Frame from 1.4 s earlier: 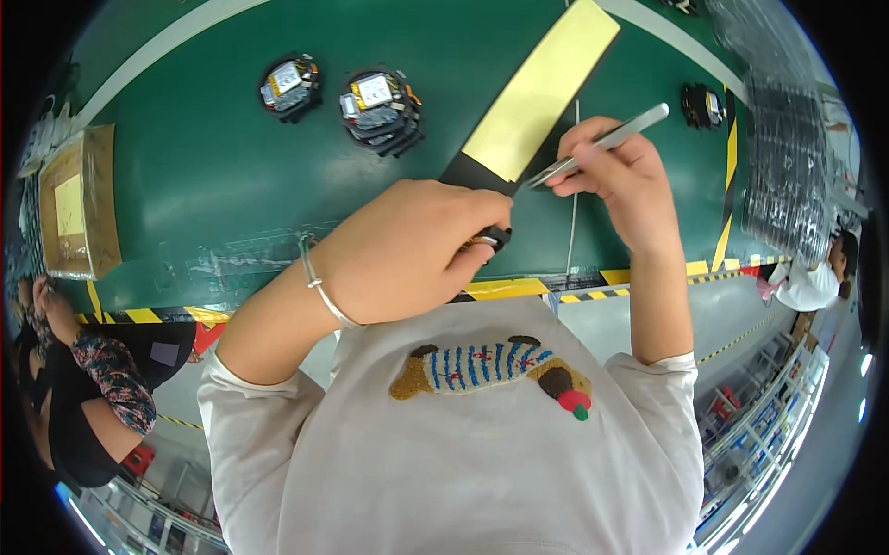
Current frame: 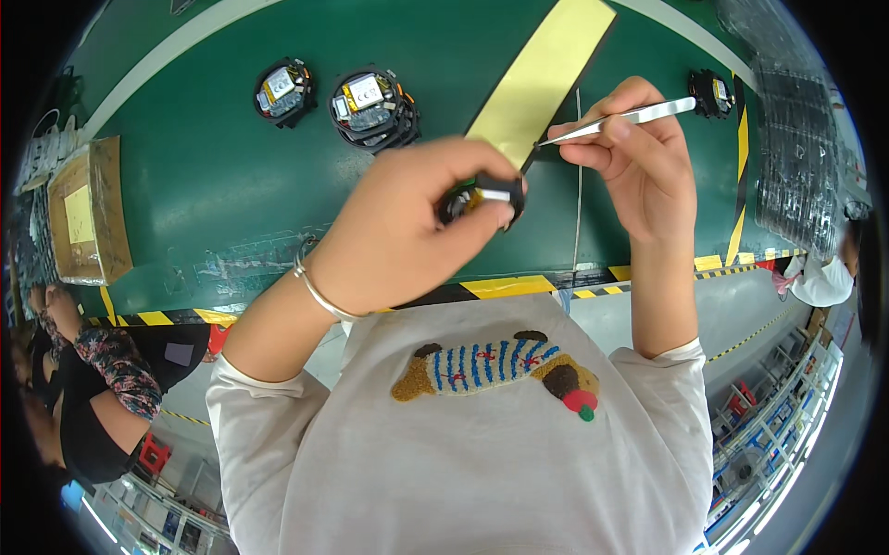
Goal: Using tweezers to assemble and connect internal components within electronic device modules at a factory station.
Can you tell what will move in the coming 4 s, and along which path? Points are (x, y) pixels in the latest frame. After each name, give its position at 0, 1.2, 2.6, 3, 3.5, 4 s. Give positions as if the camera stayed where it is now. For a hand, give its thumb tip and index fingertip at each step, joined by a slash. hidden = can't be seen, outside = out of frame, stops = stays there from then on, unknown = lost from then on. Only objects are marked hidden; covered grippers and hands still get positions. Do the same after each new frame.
metal tweezers: (617, 122) (623, 132) (530, 208) (539, 239) (532, 223) (619, 217)
round black watch module: (482, 201) (444, 132) (444, 148) (443, 152) (435, 147) (394, 121)
left hand: (492, 209)/(506, 179) (447, 125)/(457, 68) (400, 114)/(461, 95) (434, 126)/(469, 98) (427, 116)/(455, 92) (390, 110)/(413, 79)
right hand: (616, 121)/(607, 105) (624, 126)/(613, 98) (499, 203)/(523, 217) (515, 225)/(526, 214) (510, 209)/(519, 194) (589, 193)/(618, 194)

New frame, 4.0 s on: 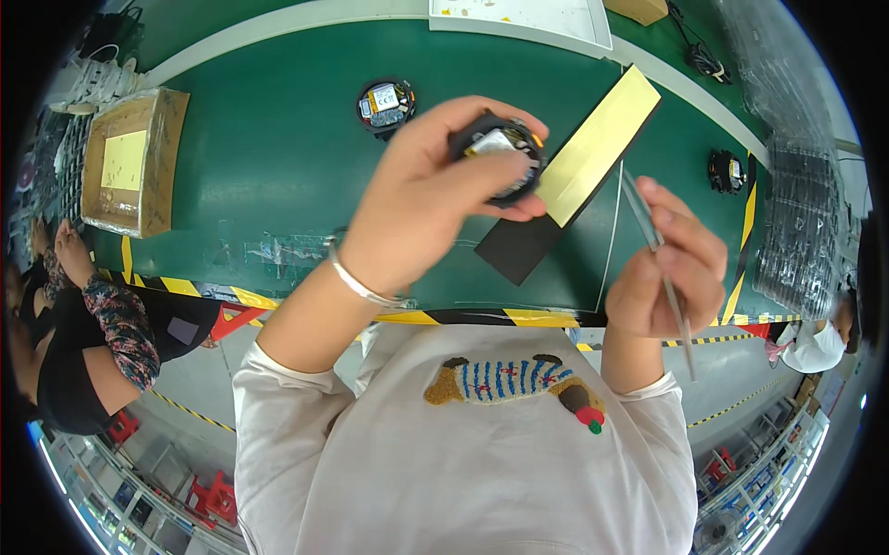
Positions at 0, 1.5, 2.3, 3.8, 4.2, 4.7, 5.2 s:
metal tweezers: (660, 264) (755, 173) (664, 196) (634, 211) (649, 201) (688, 176) (672, 170)
round black watch module: (497, 160) (456, 125) stops
round black watch module: (729, 171) (746, 180) (565, 171) (542, 261) (544, 258) (562, 167) (566, 173)
right hand: (641, 245)/(661, 248) (724, 173)/(753, 174) (590, 172)/(604, 156) (609, 215)/(610, 204) (628, 203)/(627, 196) (698, 174)/(688, 151) (686, 170)/(675, 154)

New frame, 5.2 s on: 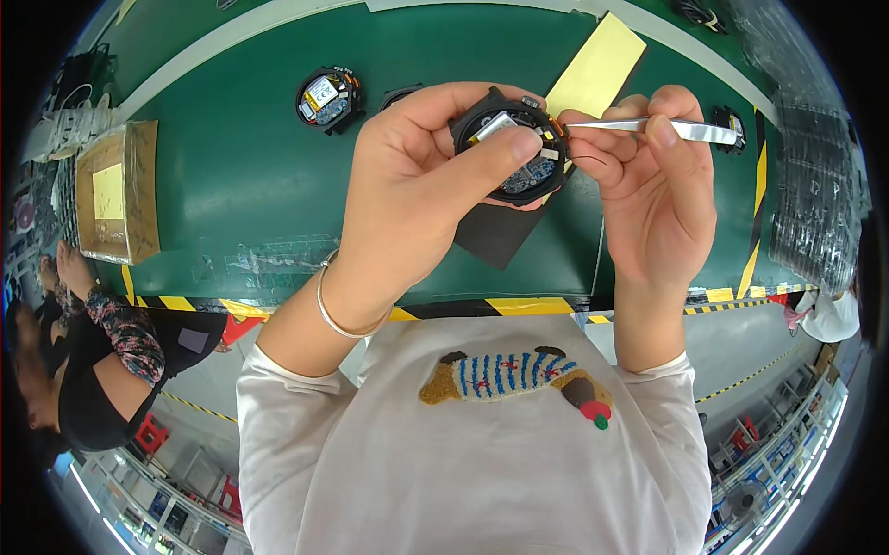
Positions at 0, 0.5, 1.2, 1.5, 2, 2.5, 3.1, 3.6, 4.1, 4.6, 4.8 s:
metal tweezers: (653, 128) (659, 137) (628, 229) (589, 226) (596, 230) (600, 236) (680, 236) (769, 126) (767, 138) (639, 136) (630, 174)
round black watch module: (511, 148) (521, 155) (476, 142) (482, 148) (485, 153) (494, 160) (457, 149) (459, 145) (331, 95) (320, 95) (320, 95)
round black watch module: (731, 128) (731, 128) (731, 128) (731, 128) (731, 128) (731, 128) (731, 128) (731, 128) (741, 134) (527, 121) (521, 121)
left hand: (519, 133)/(530, 100) (534, 145)/(538, 106) (486, 111)/(512, 94) (489, 117)/(522, 95) (483, 126)/(527, 105) (504, 137)/(534, 111) (488, 121)/(511, 102) (470, 122)/(508, 99) (316, 84)/(302, 62) (535, 122)/(560, 93) (529, 128)/(549, 92)
right hand: (672, 126)/(654, 107) (676, 133)/(660, 120) (584, 205)/(620, 206) (552, 200)/(572, 209) (559, 201)/(590, 214) (565, 214)/(589, 227) (658, 224)/(701, 232) (757, 127)/(776, 118) (724, 125)/(751, 120) (538, 176)/(572, 80) (558, 145)/(560, 115)

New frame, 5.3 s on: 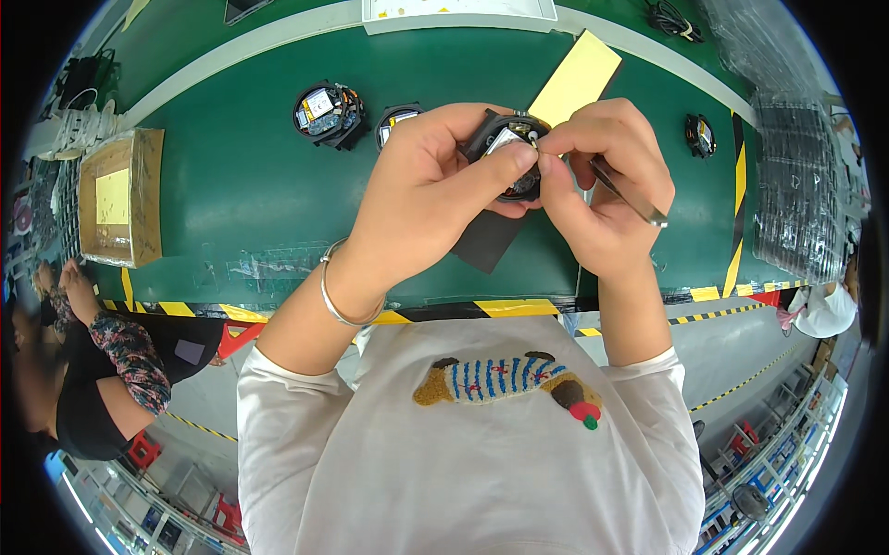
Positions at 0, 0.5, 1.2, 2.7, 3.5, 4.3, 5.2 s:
metal tweezers: (622, 190) (631, 189) (614, 49) (641, 161) (638, 208) (585, 228) (587, 229)
round black watch module: (510, 155) (499, 168) (468, 168) (500, 147) (486, 149) (487, 159) (474, 155)
left hand: (530, 146)/(541, 134) (531, 154)/(538, 152) (497, 150)/(512, 152) (513, 153)/(525, 114) (505, 138)/(518, 114) (501, 135)/(534, 117) (498, 132)/(525, 114)
right hand: (546, 157)/(550, 143) (549, 166)/(551, 152) (598, 36)/(581, 61) (622, 163)/(620, 141) (604, 205)/(629, 193) (545, 203)/(570, 207) (555, 217)/(580, 217)

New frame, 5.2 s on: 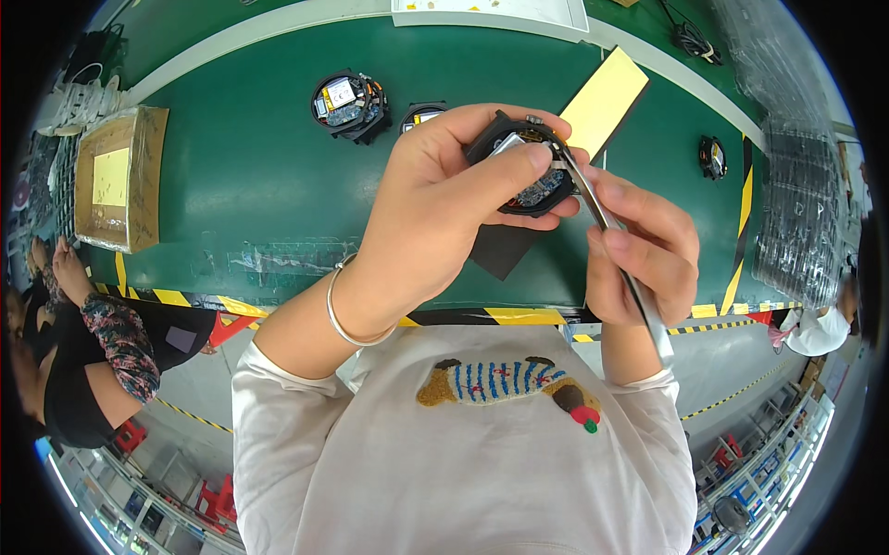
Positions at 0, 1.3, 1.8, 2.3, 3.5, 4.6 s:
metal tweezers: (615, 247) (612, 242) (611, 260) (613, 250) (728, 152) (724, 149)
round black watch module: (524, 166) (527, 176) (507, 154) (492, 142) (505, 155) (474, 135)
left hand: (539, 143)/(562, 127) (547, 158)/(573, 142) (535, 139)/(554, 120) (519, 127)/(538, 110) (538, 146)/(550, 115) (490, 128)/(518, 101)
right hand: (583, 233)/(612, 236) (584, 220)/(611, 238) (575, 229)/(604, 245) (578, 209)/(599, 225) (701, 153)/(728, 152) (696, 152)/(723, 148)

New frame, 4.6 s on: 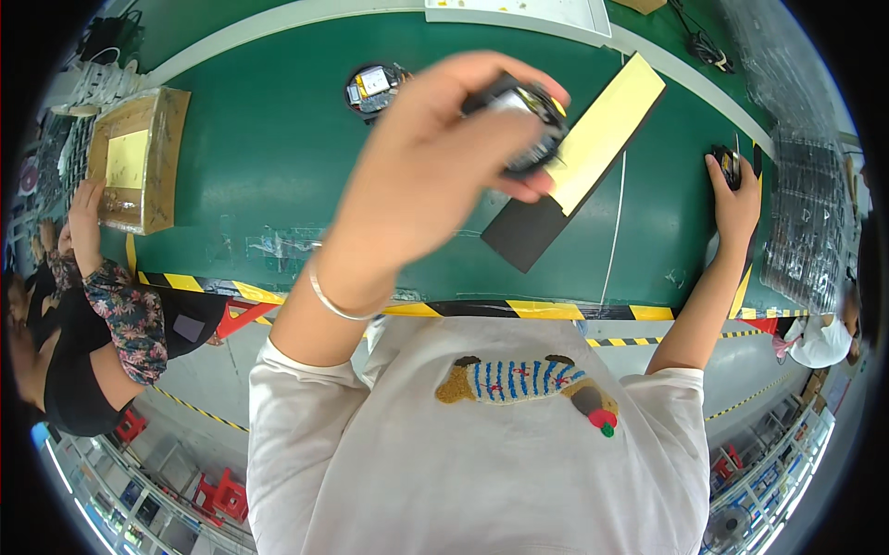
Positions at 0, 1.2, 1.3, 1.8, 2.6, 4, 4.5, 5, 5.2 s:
metal tweezers: (738, 155) (661, 175) (661, 178) (674, 179) hidden (684, 159) (676, 160) (675, 164) (682, 179)
round black watch module: (518, 125) (383, 87) stops
round black watch module: (726, 166) (566, 148) (565, 150) (569, 153) (572, 187) (564, 155) stops
left hand: (534, 119)/(557, 96) (580, 143)/(587, 115) (580, 145)/(586, 118) (585, 147)/(591, 117) (587, 185)/(593, 174) (574, 142)/(580, 129) (577, 144)/(583, 124) (583, 153)/(584, 128) (582, 152)/(582, 128)
right hand: (711, 157)/(737, 155) (597, 162)/(611, 136) (598, 162)/(612, 138) (594, 166)/(604, 149) (617, 21)/(621, 20) (671, 154)/(668, 139) (669, 151)/(665, 142) (664, 159)/(660, 144) (661, 174)/(668, 157)

